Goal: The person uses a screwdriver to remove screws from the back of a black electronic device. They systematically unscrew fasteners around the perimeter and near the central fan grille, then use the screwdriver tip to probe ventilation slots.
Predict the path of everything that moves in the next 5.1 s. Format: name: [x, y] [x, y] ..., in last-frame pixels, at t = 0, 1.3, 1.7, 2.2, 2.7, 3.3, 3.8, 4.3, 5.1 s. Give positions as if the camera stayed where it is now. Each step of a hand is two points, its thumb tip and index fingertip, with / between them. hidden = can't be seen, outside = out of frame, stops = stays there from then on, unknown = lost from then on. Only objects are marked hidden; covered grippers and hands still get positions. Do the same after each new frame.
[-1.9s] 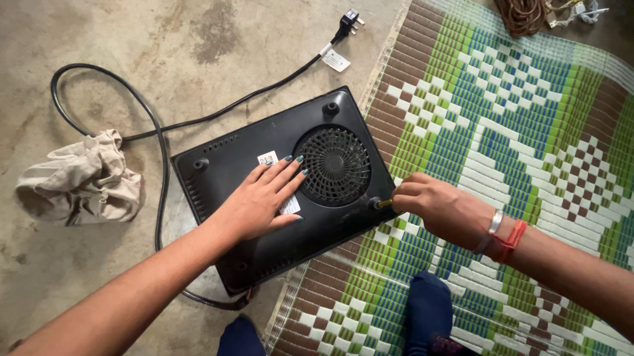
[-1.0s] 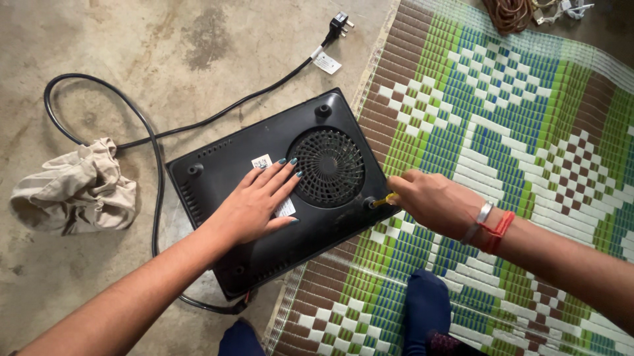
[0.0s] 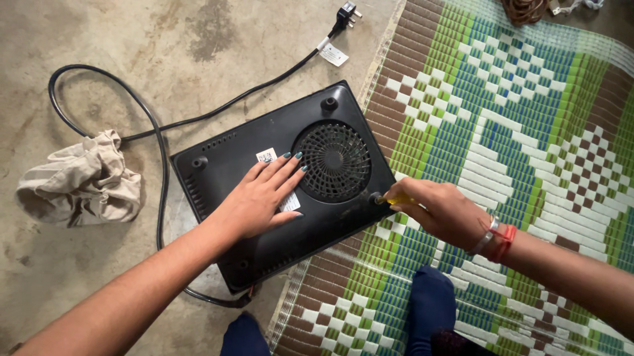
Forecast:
left hand: [299, 214]/[300, 170] [299, 214]/[300, 169] [299, 215]/[300, 170] [299, 215]/[300, 169] [299, 215]/[299, 170] [318, 220]/[321, 172] [381, 204]/[391, 195] stops
right hand: [398, 208]/[396, 197] [395, 208]/[395, 196] [395, 206]/[394, 195] [396, 207]/[394, 196] [398, 200]/[406, 195] [390, 203]/[396, 202] [388, 203]/[400, 188] [410, 196]/[388, 189] [401, 209]/[408, 200]

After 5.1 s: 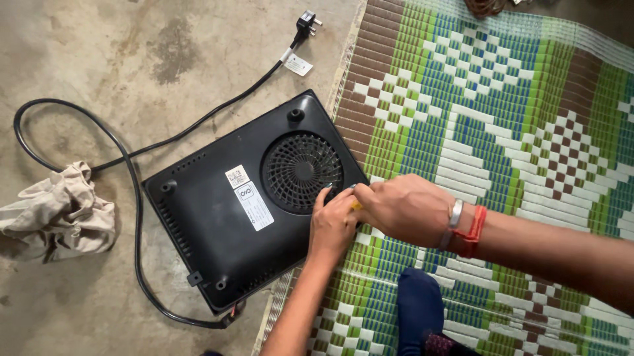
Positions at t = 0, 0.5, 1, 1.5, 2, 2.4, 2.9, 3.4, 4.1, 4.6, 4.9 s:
yellow-handled screwdriver: [358, 206] [356, 207] [361, 200] [365, 211] [367, 207] [366, 201] [366, 192] [362, 202] [365, 198] [370, 189] [372, 195]
right hand: [366, 214]/[373, 203] [368, 216]/[371, 204] [369, 219]/[359, 188] [368, 220]/[356, 205] [367, 217]/[359, 199] [368, 212]/[360, 194] [361, 200]/[363, 183] [356, 209]/[363, 190] [361, 208]/[365, 186] [358, 204]/[373, 176] [371, 203]/[366, 181]

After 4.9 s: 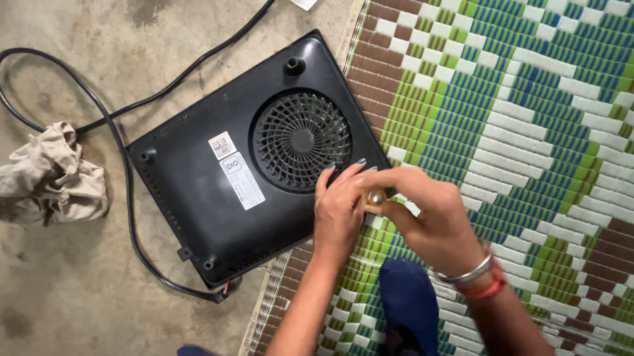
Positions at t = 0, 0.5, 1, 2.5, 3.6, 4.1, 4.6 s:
left hand: [368, 193]/[376, 178] [370, 193]/[375, 179] [371, 192]/[374, 174] [349, 214]/[334, 164] [349, 213]/[335, 164] [362, 196]/[365, 181] [358, 196]/[364, 187]
right hand: [372, 206]/[365, 180] [386, 206]/[370, 198] [359, 212]/[371, 187] [365, 194]/[371, 174] [362, 198]/[367, 183] [359, 200]/[357, 190] [362, 211]/[358, 197]

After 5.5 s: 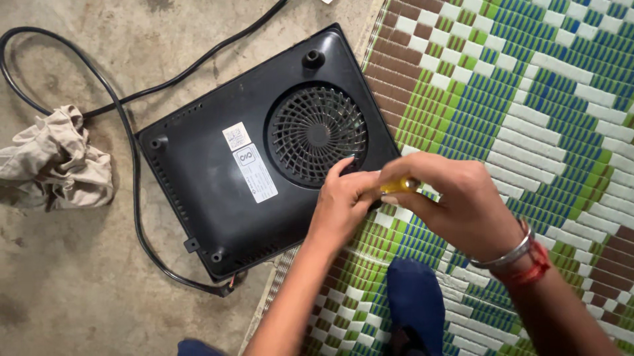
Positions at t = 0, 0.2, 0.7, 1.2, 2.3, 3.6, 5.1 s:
yellow-handled screwdriver: [394, 186] [387, 183] [386, 191] [398, 191] [463, 162] [403, 177] [382, 187]
left hand: [377, 189]/[386, 178] [376, 187]/[376, 179] [372, 192]/[381, 180] [370, 194]/[378, 175] [375, 194]/[369, 174] [360, 207]/[362, 166] [369, 192]/[381, 175]
right hand: [388, 203]/[387, 178] [375, 194]/[389, 171] [382, 207]/[363, 183] [374, 206]/[372, 185] [454, 158]/[457, 151] [394, 184]/[399, 166] [372, 196]/[380, 176]

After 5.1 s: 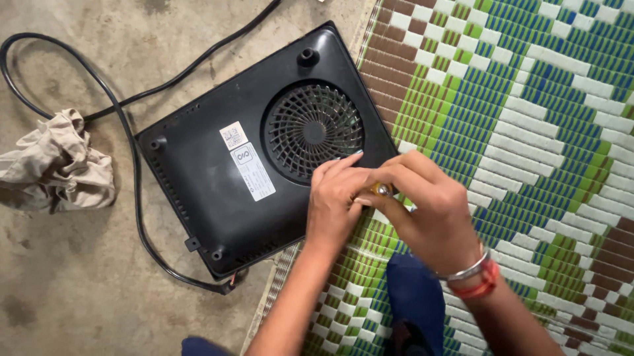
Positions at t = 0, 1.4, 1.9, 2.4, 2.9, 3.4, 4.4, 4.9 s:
yellow-handled screwdriver: [376, 188] [393, 182] [378, 179] [387, 179] [386, 170] [386, 169] [403, 158] [353, 180]
left hand: [367, 191]/[378, 174] [375, 187]/[368, 180] [371, 187]/[375, 175] [374, 191]/[377, 174] [378, 180]/[370, 179] [376, 180]/[375, 166] [385, 185]/[375, 158] [251, 250]/[277, 204]
right hand: [366, 197]/[374, 177] [370, 191]/[385, 171] [375, 190]/[372, 169] [382, 185]/[377, 169] [387, 180]/[383, 156] [389, 178]/[377, 160] [401, 166]/[404, 143] [340, 194]/[350, 177]

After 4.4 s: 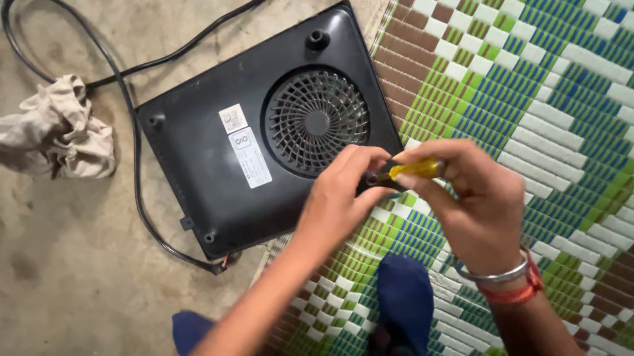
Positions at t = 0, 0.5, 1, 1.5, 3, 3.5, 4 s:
yellow-handled screwdriver: [408, 171] [352, 184] [383, 224] [395, 228] [368, 198] [357, 194] [344, 195]
left hand: [385, 193]/[378, 163] [240, 241]/[271, 197] [281, 226]/[294, 179] [270, 223]/[277, 177] stops
right hand: [405, 179]/[411, 155] [337, 197]/[349, 181] [401, 216]/[400, 218] [420, 234]/[402, 250] [374, 204]/[380, 199] [354, 197]/[356, 187] [354, 191]/[338, 190]

